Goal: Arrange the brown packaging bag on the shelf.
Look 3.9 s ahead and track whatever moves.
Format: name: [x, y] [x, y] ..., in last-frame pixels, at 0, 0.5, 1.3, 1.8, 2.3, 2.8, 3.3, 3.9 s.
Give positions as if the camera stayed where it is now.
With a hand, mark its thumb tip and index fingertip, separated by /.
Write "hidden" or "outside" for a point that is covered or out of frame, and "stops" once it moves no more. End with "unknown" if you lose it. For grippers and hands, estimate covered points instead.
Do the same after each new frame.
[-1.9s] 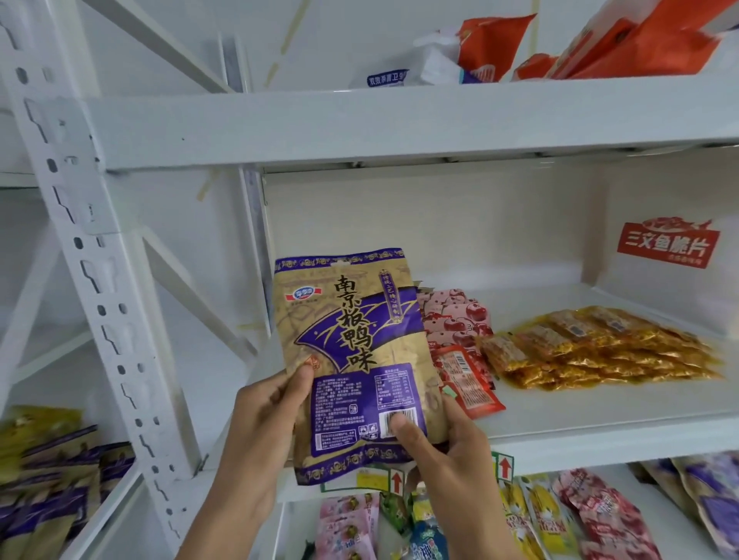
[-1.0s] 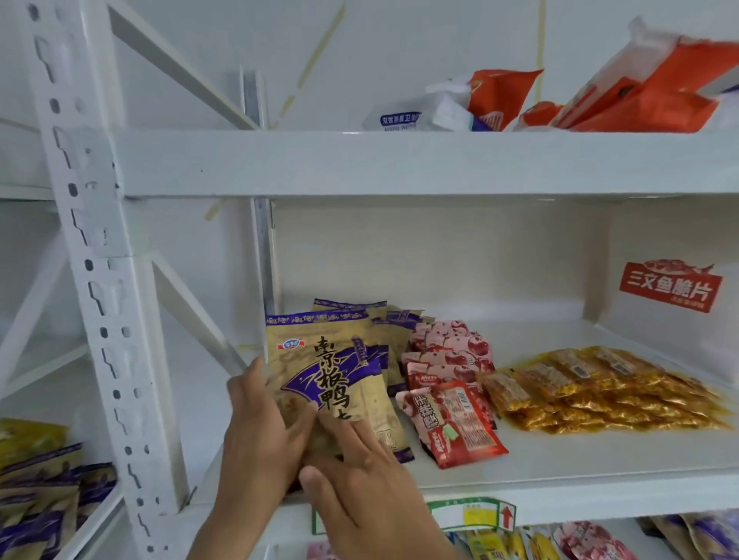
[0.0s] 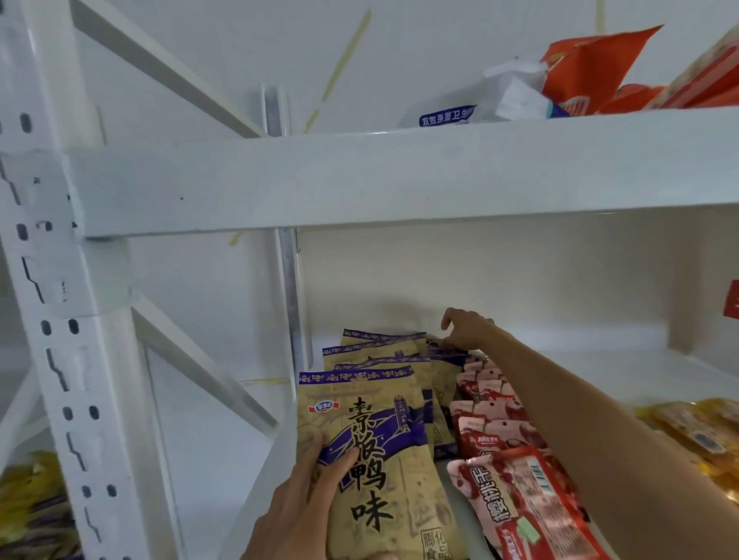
brown and purple snack bag: [448, 358] [433, 288] [445, 399] [402, 500] outside outside outside [393, 536]
left hand: [368, 539]/[341, 425] outside/[363, 440] [350, 456]/[342, 399] outside/[372, 522] outside outside outside [354, 523]/[359, 483]
right hand: [438, 345]/[445, 331] [461, 266]/[464, 272] [495, 344]/[484, 347] [448, 546]/[447, 469] outside outside outside outside

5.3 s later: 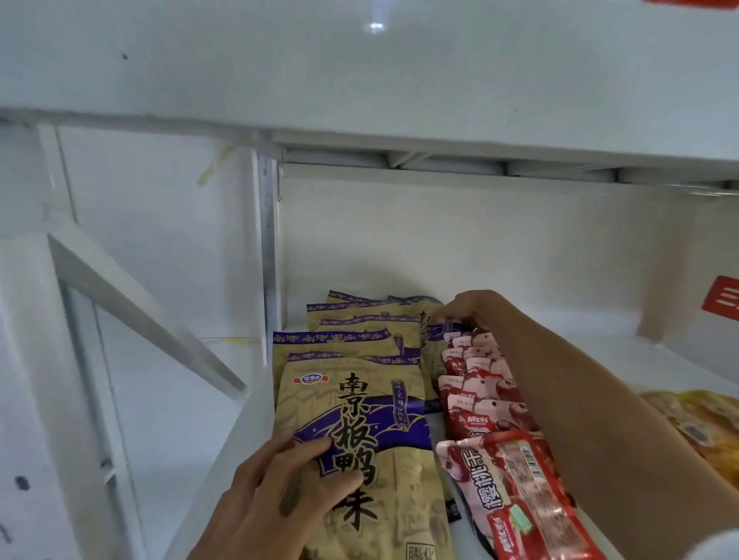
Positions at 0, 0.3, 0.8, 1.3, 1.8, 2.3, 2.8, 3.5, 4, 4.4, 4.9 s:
brown and purple snack bag: [439, 344] [428, 296] [535, 260] [541, 253] [426, 424] [388, 395] [400, 423] [441, 397] [429, 396] [424, 390] [386, 427]
left hand: [357, 557]/[359, 474] outside/[361, 476] [391, 553]/[381, 438] [397, 521]/[378, 432] [481, 538]/[420, 436] [391, 509]/[384, 469] [366, 524]/[368, 493] [371, 510]/[379, 491] [377, 500]/[389, 489] [383, 510]/[386, 480] [376, 527]/[378, 477]
right hand: [434, 326]/[449, 328] [435, 277]/[451, 258] [579, 248]/[603, 252] [601, 266]/[599, 262] [510, 394]/[483, 366] [468, 530]/[469, 483] [459, 555]/[448, 509] [458, 530]/[453, 481] [479, 525]/[467, 526] [474, 512]/[471, 499] [451, 558]/[437, 518]

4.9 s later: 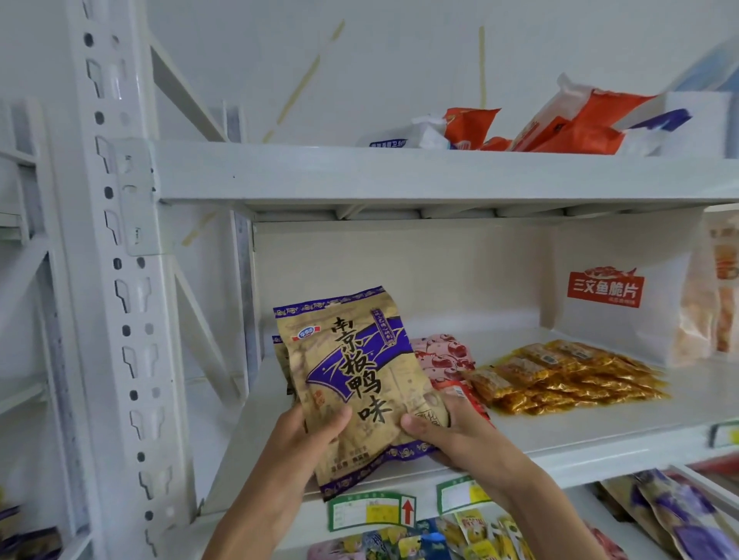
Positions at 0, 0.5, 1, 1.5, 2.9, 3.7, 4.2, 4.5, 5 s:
brown and purple snack bag: [358, 387] [352, 399] [347, 377] [354, 389] [346, 418] stops
brown and purple snack bag: hidden hidden hidden hidden hidden [381, 260] [364, 330] [384, 312] [380, 300]
left hand: [356, 403]/[355, 395] [342, 363]/[341, 359] [364, 345]/[357, 345] [353, 354]/[305, 334] unknown
right hand: [400, 417]/[392, 405] [402, 422]/[394, 404] [356, 470]/[348, 389] [380, 424]/[416, 358] unknown

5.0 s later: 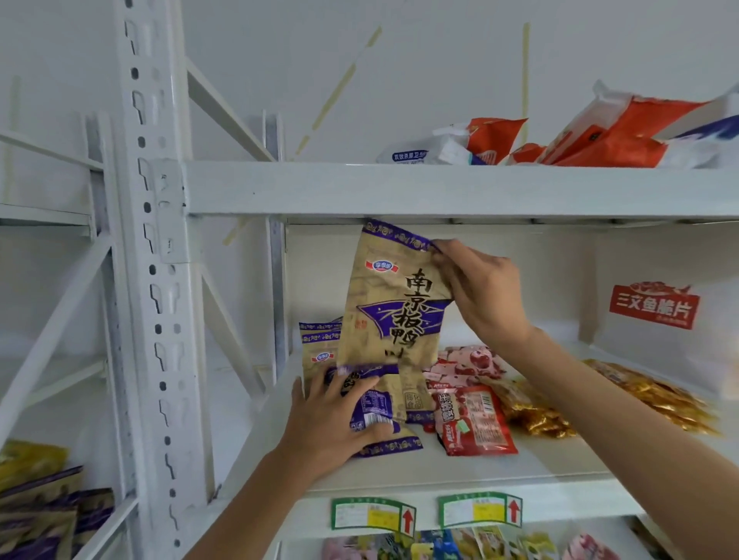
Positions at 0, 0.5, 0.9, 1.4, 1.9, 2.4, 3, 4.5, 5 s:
brown and purple snack bag: [393, 312] [387, 353] [367, 377] [382, 390] [386, 382] [383, 376] [386, 383] [383, 374] [376, 356]
left hand: [397, 426]/[379, 370] [343, 342]/[367, 355] [357, 376]/[358, 372] [380, 426]/[377, 409] [378, 434]/[377, 415] [395, 425]/[374, 404] [374, 428]/[369, 405] [365, 421]/[339, 376] [400, 394]/[379, 356]
right hand: [440, 253]/[436, 246] [439, 270]/[435, 282] [429, 347]/[421, 338] [419, 408]/[411, 405] [415, 414]/[412, 397] [410, 412]/[410, 394] [413, 414]/[409, 397] [405, 412]/[401, 396] [383, 402]/[377, 399]

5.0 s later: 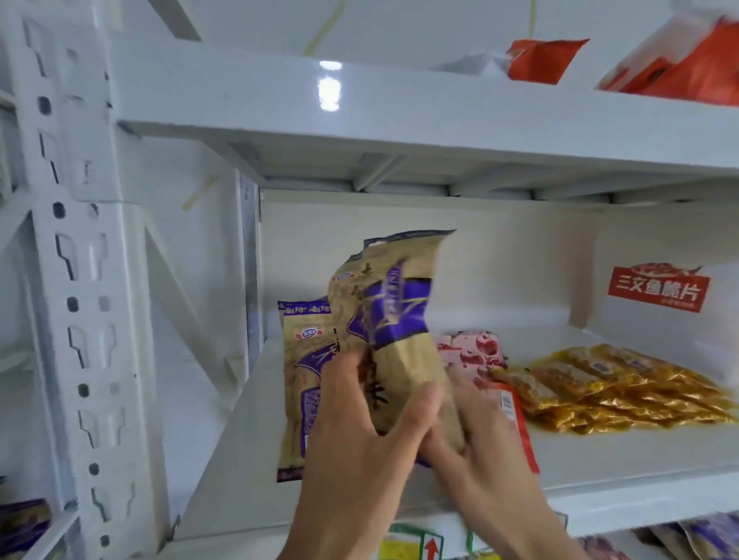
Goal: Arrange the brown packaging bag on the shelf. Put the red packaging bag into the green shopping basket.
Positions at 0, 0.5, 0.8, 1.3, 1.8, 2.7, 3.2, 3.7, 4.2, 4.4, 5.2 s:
brown and purple snack bag: [395, 341] [355, 355] [378, 348] [362, 362] [345, 357] [354, 383] [343, 379] [333, 367] [329, 379] [326, 383] [340, 398]
small red snack bag: [512, 421] [512, 421] [512, 421] [512, 421] [512, 421] [469, 414] [470, 402] [480, 405] [487, 411] [501, 367] [508, 437]
left hand: [438, 392]/[396, 341] [290, 363]/[272, 356] [361, 362]/[363, 356] [392, 395]/[298, 315] [395, 417]/[339, 336] [435, 457]/[439, 416] [425, 439]/[421, 411] [407, 448]/[401, 416] [407, 447]/[403, 424] [405, 448]/[396, 426] [476, 457]/[466, 435]
right hand: [404, 400]/[394, 396] [386, 396]/[380, 330] [407, 414]/[421, 358] [381, 407]/[413, 357] [385, 417]/[417, 385] [458, 414]/[478, 401] [470, 404]/[475, 369] [478, 405]/[483, 362] [488, 391]/[495, 371] [519, 369]/[518, 362] [535, 454]/[514, 428]

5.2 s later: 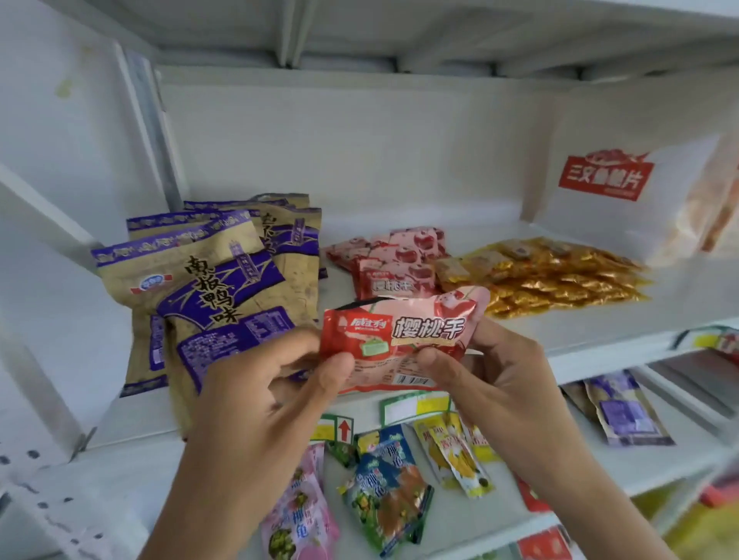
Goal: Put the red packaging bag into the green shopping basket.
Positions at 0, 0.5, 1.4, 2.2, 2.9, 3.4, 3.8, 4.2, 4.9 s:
small red snack bag: [401, 342] outside outside outside outside outside outside outside outside
left hand: [353, 365]/[359, 343] outside outside outside outside outside outside outside outside
right hand: [426, 355]/[412, 332] outside outside outside outside outside outside outside outside

